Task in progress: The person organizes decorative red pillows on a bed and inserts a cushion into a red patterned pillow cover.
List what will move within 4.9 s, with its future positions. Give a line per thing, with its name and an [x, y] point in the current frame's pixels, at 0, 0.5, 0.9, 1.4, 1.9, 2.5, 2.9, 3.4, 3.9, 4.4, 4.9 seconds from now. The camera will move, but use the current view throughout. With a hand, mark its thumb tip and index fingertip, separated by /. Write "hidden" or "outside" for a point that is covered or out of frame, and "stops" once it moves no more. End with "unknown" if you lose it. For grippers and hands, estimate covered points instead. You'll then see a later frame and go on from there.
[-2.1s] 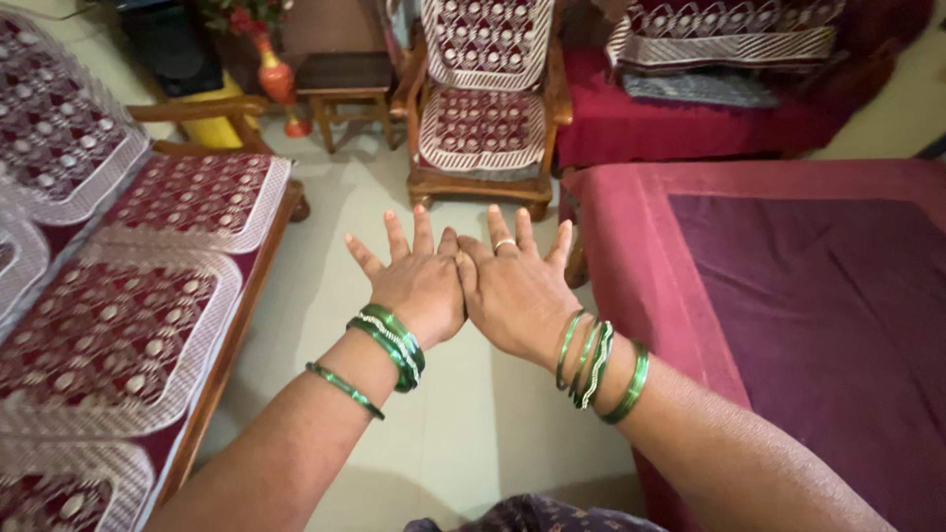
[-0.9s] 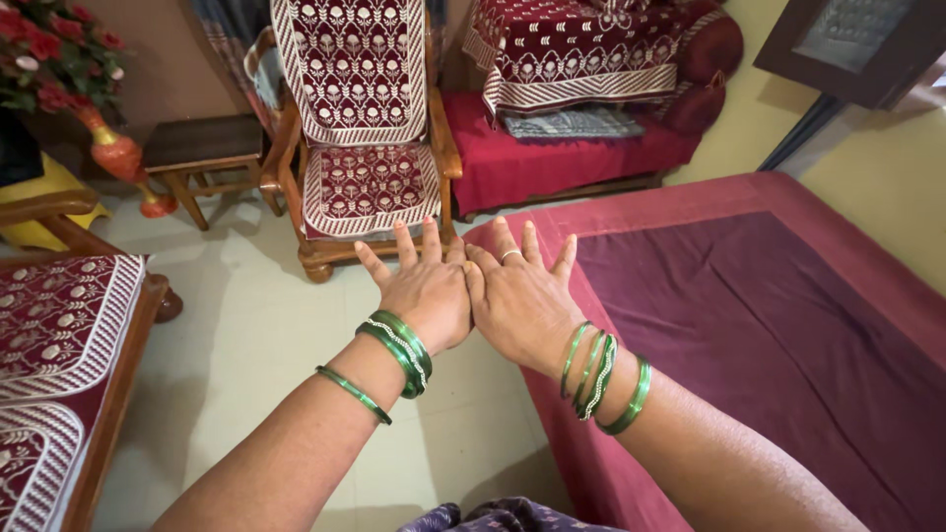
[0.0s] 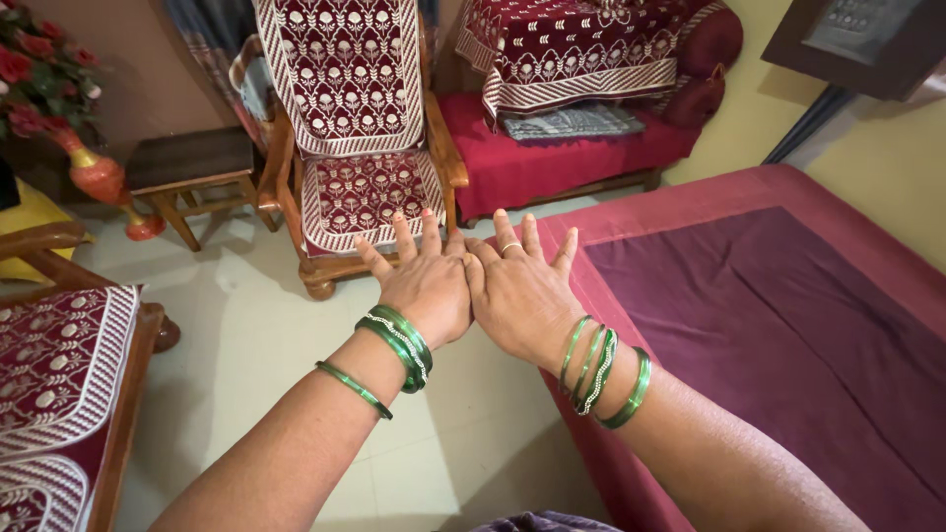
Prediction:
left hand: [463, 268]/[455, 237] [448, 221]/[438, 189] [449, 174]/[443, 149] [434, 89]/[431, 77] [440, 28]/[444, 13] outside outside outside outside outside outside
right hand: [472, 267]/[474, 238] [451, 214]/[453, 192] [456, 159]/[457, 141] [433, 80]/[440, 72] [439, 11]/[448, 9] outside outside outside outside outside outside

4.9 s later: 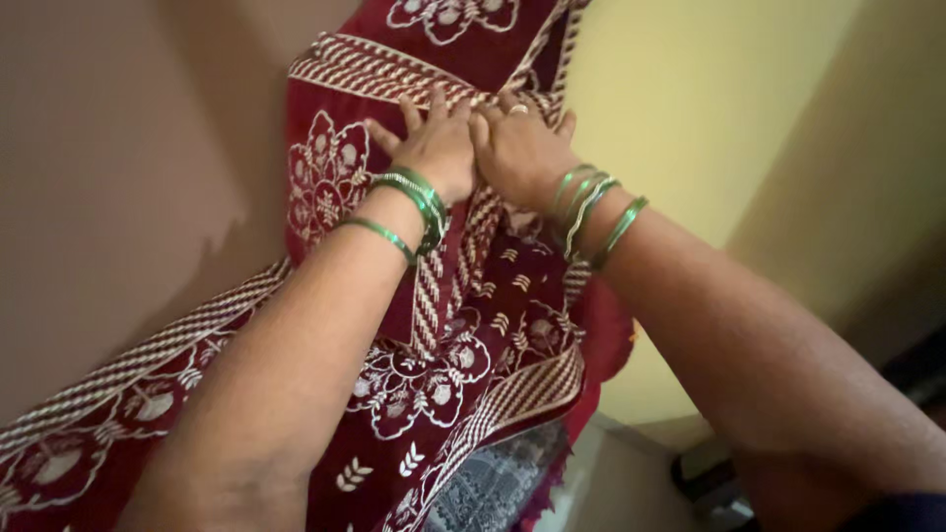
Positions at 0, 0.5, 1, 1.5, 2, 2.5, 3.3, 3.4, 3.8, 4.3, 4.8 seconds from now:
red cushion with white floral embroidery: [352, 185] [352, 185] [352, 185] [352, 185] [375, 220] [370, 216] [331, 224] [326, 226] [309, 211] [381, 227] [609, 324]
left hand: [449, 166]/[468, 98] [416, 122]/[413, 79] [414, 128]/[422, 92] [422, 130]/[413, 97] [427, 120]/[418, 99] [388, 104]/[388, 109] [316, 127]/[280, 104] [306, 131]/[270, 114] [287, 112]/[267, 101] [337, 104]/[332, 86] [635, 204]/[606, 190]
right hand: [474, 116]/[477, 110] [416, 89]/[419, 83] [409, 98]/[420, 106] [411, 98]/[419, 108] [408, 89]/[432, 131] [408, 111]/[426, 136] [331, 164]/[324, 134] [326, 177]/[319, 151] [338, 231]/[336, 186] [445, 294]/[440, 180] outside

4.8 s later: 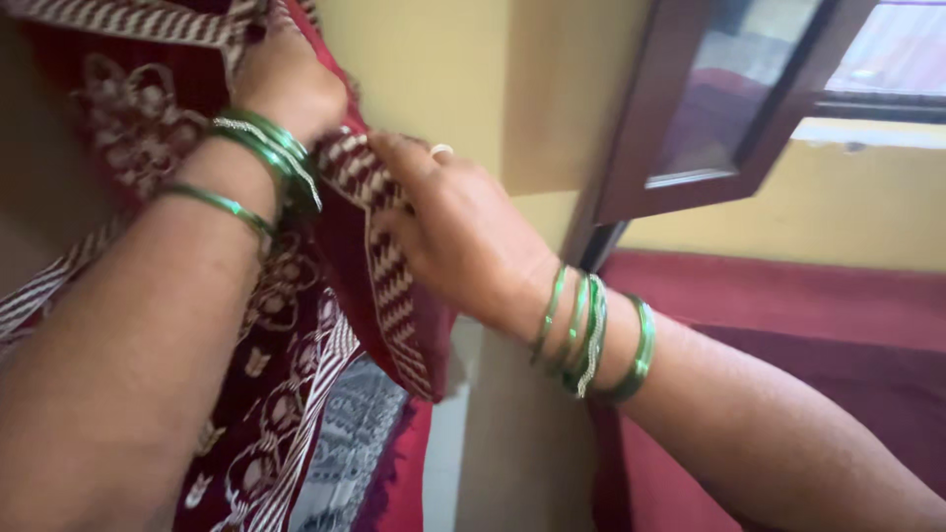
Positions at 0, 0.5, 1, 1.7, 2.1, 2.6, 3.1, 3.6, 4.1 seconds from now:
red cushion with white floral embroidery: [355, 199] [571, 295] [699, 433] [750, 484] [735, 468] [807, 517] outside outside outside
left hand: [326, 94]/[310, 88] [599, 186]/[588, 176] [784, 360]/[768, 343] [895, 492]/[863, 422] outside/[911, 478] outside outside outside outside
right hand: [394, 216]/[382, 132] [654, 390]/[681, 295] outside/[879, 492] outside outside outside outside outside outside

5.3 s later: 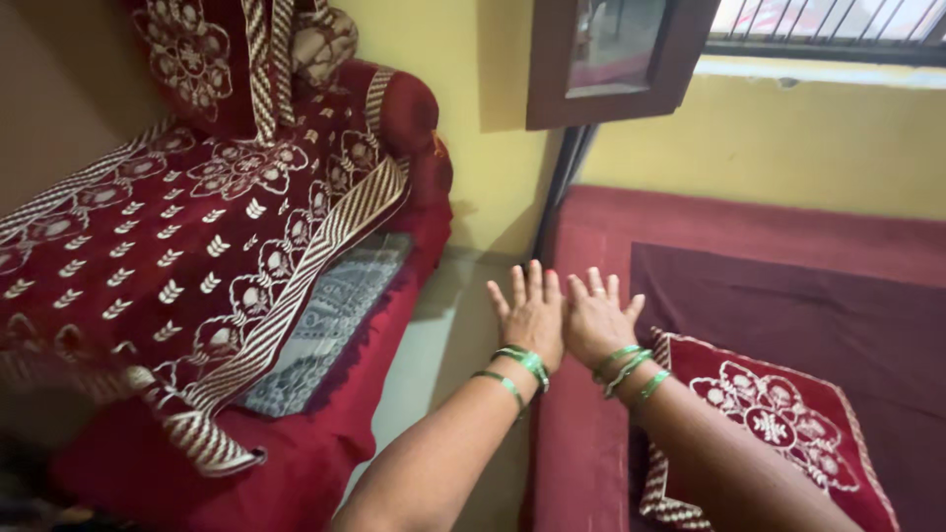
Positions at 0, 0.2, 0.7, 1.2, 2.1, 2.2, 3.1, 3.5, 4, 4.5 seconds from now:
red cushion with white floral embroidery: [195, 56] [195, 56] [195, 56] [195, 56] [195, 56] [195, 56] [234, 49] [237, 49] [231, 43] [239, 40]
left hand: [551, 309]/[543, 270] [504, 293]/[498, 245] [429, 187]/[427, 154] [364, 115]/[359, 85] [284, 3]/outside [281, 11]/outside [301, 21]/outside [295, 22]/outside [286, 19]/outside [304, 20]/outside
right hand: [567, 304]/[575, 277] [524, 278]/[528, 250] [449, 187]/[455, 168] [374, 108]/[380, 91] outside [289, 9]/outside outside outside [284, 1]/outside outside

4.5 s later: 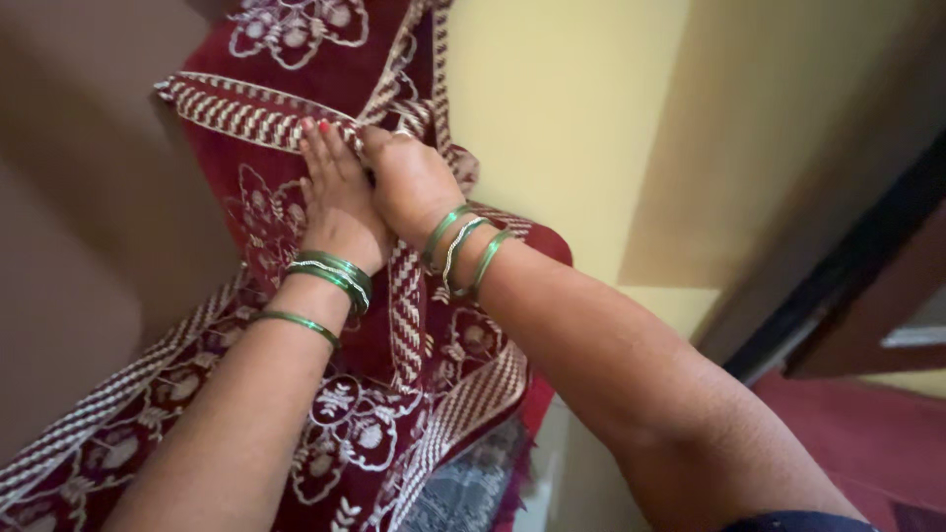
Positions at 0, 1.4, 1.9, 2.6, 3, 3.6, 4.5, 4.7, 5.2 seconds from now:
red cushion with white floral embroidery: [293, 225] outside outside outside outside outside outside stops
left hand: [400, 202]/[315, 121] outside outside outside outside outside outside outside/[874, 504] [581, 354]/[548, 306]
right hand: [373, 170]/[364, 142] outside outside outside outside outside outside outside [593, 371]/[587, 324]

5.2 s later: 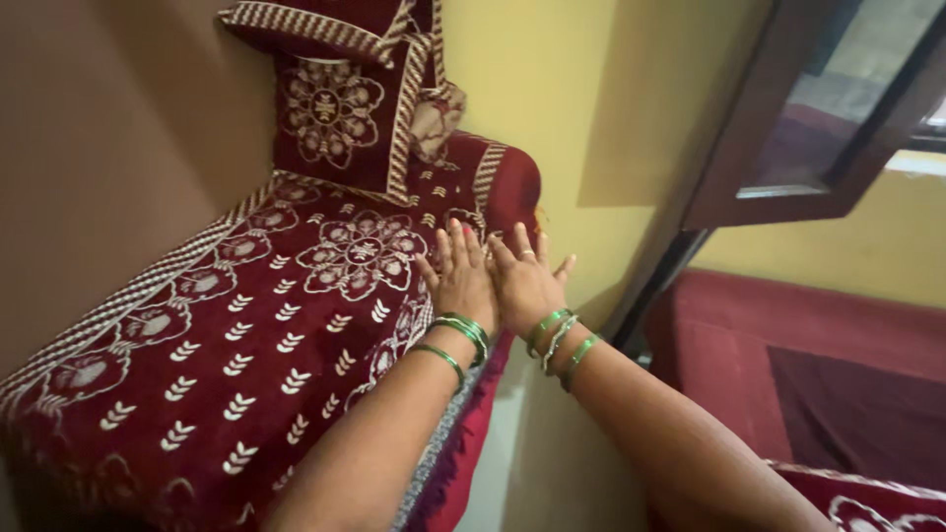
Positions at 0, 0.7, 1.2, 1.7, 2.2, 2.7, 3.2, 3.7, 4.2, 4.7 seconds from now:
red cushion with white floral embroidery: [325, 21] [325, 21] [325, 21] [325, 21] [383, 26] [385, 28] [398, 27] [410, 27] [417, 33] [441, 55]
left hand: [488, 264]/[466, 226] [402, 135]/[374, 94] [384, 68]/[346, 38] [379, 46]/[335, 27] [379, 44]/[331, 13] [380, 45]/[325, 16] [383, 43]/[312, 37] [393, 63]/[311, 81] [394, 76]/[343, 70] [392, 107]/[344, 113]
right hand: [491, 271]/[493, 238] [408, 121]/[420, 93] [386, 62]/[403, 29] [387, 36]/outside [388, 43]/outside [401, 51]/outside [424, 81]/[439, 26] [441, 91]/[451, 36] [450, 105]/[457, 51] [461, 120]/[450, 63]

